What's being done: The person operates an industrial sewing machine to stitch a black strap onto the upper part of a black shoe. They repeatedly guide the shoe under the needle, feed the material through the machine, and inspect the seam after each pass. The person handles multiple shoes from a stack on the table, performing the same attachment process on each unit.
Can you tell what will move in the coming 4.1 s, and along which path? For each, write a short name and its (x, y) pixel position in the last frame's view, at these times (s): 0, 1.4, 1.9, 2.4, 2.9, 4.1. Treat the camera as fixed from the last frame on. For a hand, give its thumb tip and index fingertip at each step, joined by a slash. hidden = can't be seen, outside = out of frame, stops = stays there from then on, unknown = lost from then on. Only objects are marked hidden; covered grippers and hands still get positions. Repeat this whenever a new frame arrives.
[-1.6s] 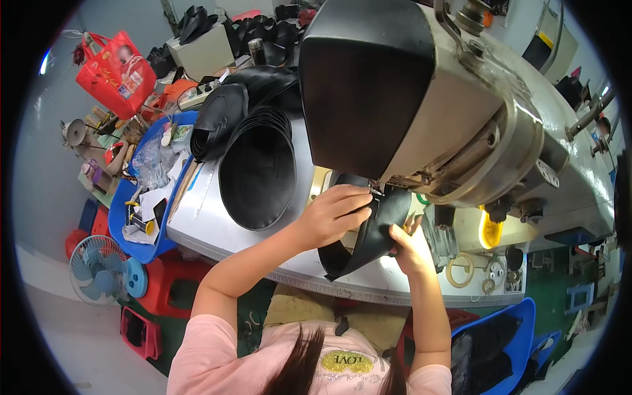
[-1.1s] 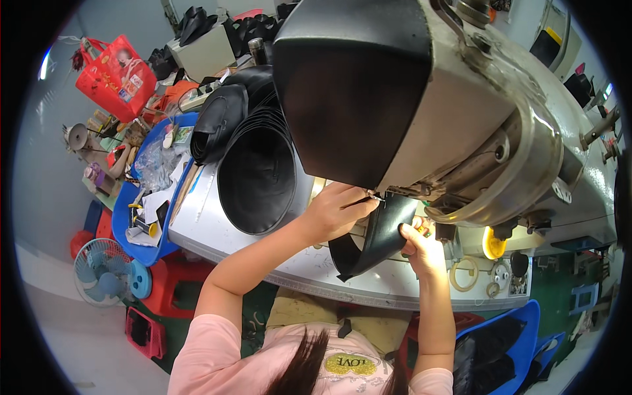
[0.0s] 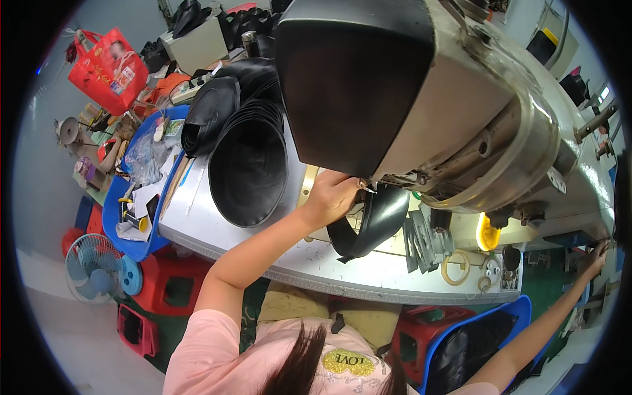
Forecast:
black leather shoe upper: (375, 219) (374, 219) (373, 224) (371, 223) (375, 220) (300, 253)
left hand: (358, 183)/(360, 184) (357, 184)/(360, 186) (361, 198)/(364, 197) (361, 195)/(362, 193) (359, 191)/(362, 188) (307, 236)/(310, 223)
right hand: (599, 240)/(598, 240) (511, 264)/(508, 256) (537, 261)/(538, 252) (602, 230)/(603, 229) (583, 265)/(584, 260) (344, 246)/(351, 249)

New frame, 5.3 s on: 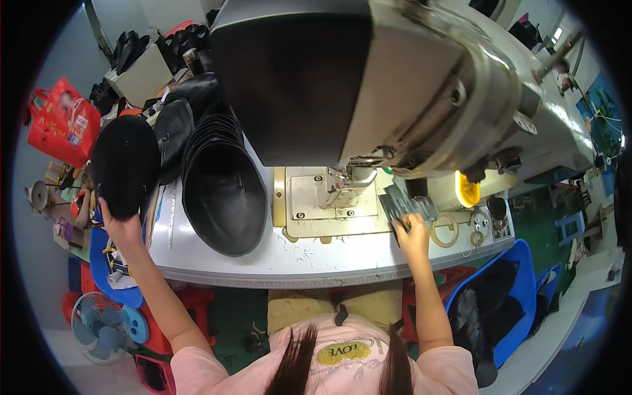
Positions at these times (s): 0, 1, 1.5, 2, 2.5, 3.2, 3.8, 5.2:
black leather shoe upper: (125, 166) (335, 233) (336, 235) (332, 234) (325, 230) (345, 219) (333, 217) hidden
black strap: (394, 208) (349, 278) (352, 276) (342, 276) (322, 269) (308, 230) hidden hidden
small thread snips: (407, 225) (367, 271) (370, 269) (374, 241) (378, 212) (388, 184) (391, 192) hidden
left hand: (100, 199)/(108, 182) (333, 253)/(344, 256) (336, 253)/(346, 253) (341, 252)/(344, 253) (332, 249)/(333, 243) (338, 202)/(336, 200) unknown
right hand: (397, 222)/(404, 224) (346, 272)/(357, 287) (350, 272)/(364, 287) (357, 269)/(360, 278) (353, 244)/(349, 214) (356, 205)/(358, 186) (362, 183)/(369, 180) (570, 181)/(570, 177)

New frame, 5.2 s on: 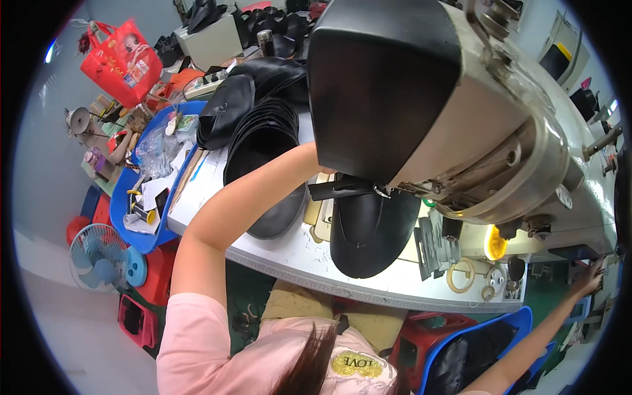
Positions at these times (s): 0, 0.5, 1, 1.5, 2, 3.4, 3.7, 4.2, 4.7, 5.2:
black leather shoe upper: hidden hidden hidden (373, 231) (387, 225) (360, 265) (326, 239) (332, 239) (342, 242) (357, 249)
black strap: hidden hidden hidden (349, 200) (351, 204) (347, 293) (322, 277) (323, 276) (329, 279) (345, 281)
small thread snips: hidden hidden hidden hidden hidden (432, 253) (414, 267) (381, 290) hidden hidden
right hand: (590, 263)/(591, 258) (521, 281)/(519, 271) (568, 276)/(571, 267) (608, 252)/(611, 254) (508, 284)/(515, 271) (409, 255)/(414, 247) (388, 281)/(386, 273) (359, 282)/(359, 286) (359, 283)/(372, 255) (379, 286)/(374, 256)

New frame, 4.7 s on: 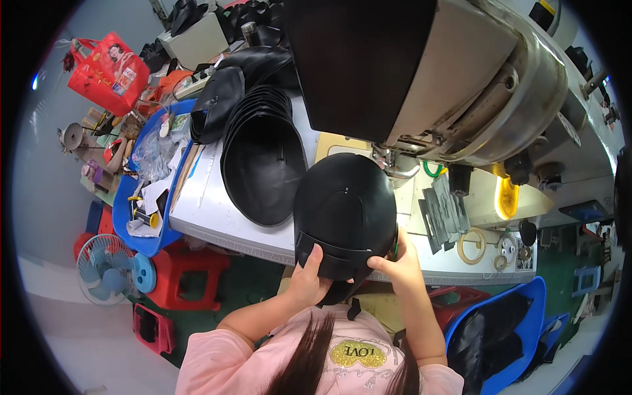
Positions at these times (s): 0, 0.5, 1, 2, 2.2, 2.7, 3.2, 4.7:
black leather shoe upper: (346, 219) (362, 225) (383, 240) (380, 235) (377, 230) (376, 233) (374, 232) (357, 223)
black strap: (336, 259) (352, 260) (378, 272) (367, 265) (379, 260) (376, 257) (376, 256) (360, 243)
small thread snips: hidden hidden hidden hidden hidden (419, 236) (417, 235) (405, 226)
left hand: (314, 243)/(335, 233) (340, 264)/(364, 260) (329, 234)/(339, 216) (329, 247)/(324, 221) (361, 279)/(375, 265) (358, 271)/(370, 262) (358, 273)/(370, 263) (345, 276)/(350, 267)
right hand: (367, 260)/(378, 230) (389, 261)/(380, 231) (416, 265)/(402, 227) (398, 267)/(394, 230) (388, 264)/(385, 231) (386, 258)/(385, 231) (386, 257)/(383, 231) (371, 252)/(371, 219)

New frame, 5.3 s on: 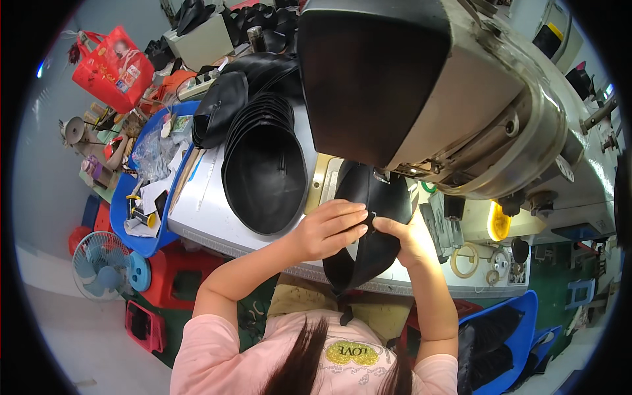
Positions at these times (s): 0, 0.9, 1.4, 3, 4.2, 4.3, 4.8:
black leather shoe upper: (373, 219) (382, 218) stops
small thread snips: (412, 229) (427, 212) (432, 212) hidden hidden hidden hidden
left hand: (357, 231)/(361, 227) (372, 195)/(377, 188) (373, 193)/(378, 186) (363, 183)/(369, 180) (366, 178)/(372, 178) (367, 179)/(371, 178) (367, 190)/(376, 187)
right hand: (381, 221)/(383, 200) (406, 211)/(415, 215) (404, 213)/(410, 209) unknown

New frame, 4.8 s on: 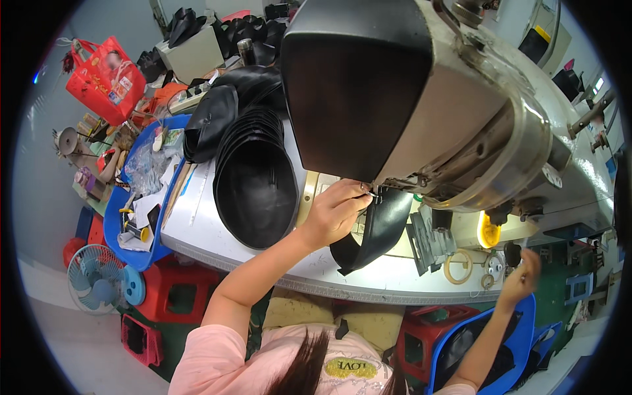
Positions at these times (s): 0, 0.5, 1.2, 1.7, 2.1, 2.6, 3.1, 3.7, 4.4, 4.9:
black leather shoe upper: (377, 228) (378, 228) (377, 225) (380, 224) (343, 248) (316, 268) (321, 270) (260, 197) (270, 218) (270, 218)
black leather shoe upper: (211, 120) (211, 120) (211, 120) (211, 120) (211, 120) (211, 120) (211, 120) (211, 120) (204, 122) (183, 210)
small thread snips: hidden hidden hidden hidden (438, 243) (351, 241) (379, 244) (314, 196) (433, 255) (440, 252)
left hand: (358, 202)/(366, 200) (358, 203)/(369, 198) (361, 200)/(368, 197) (357, 196)/(364, 193) (316, 220)/(321, 211) (319, 241)/(325, 233) (322, 246)/(329, 242) (181, 148)/(186, 145) (178, 131)/(179, 128) (152, 218)/(155, 208)
right hand: (527, 260)/(526, 252) (600, 233)/(597, 233) (577, 242)/(580, 238) (568, 256)/(568, 252) (429, 251)/(444, 226) (350, 247)/(363, 241) (366, 246)/(379, 243) (302, 199)/(304, 199) (431, 252)/(435, 254) (433, 250)/(442, 248)

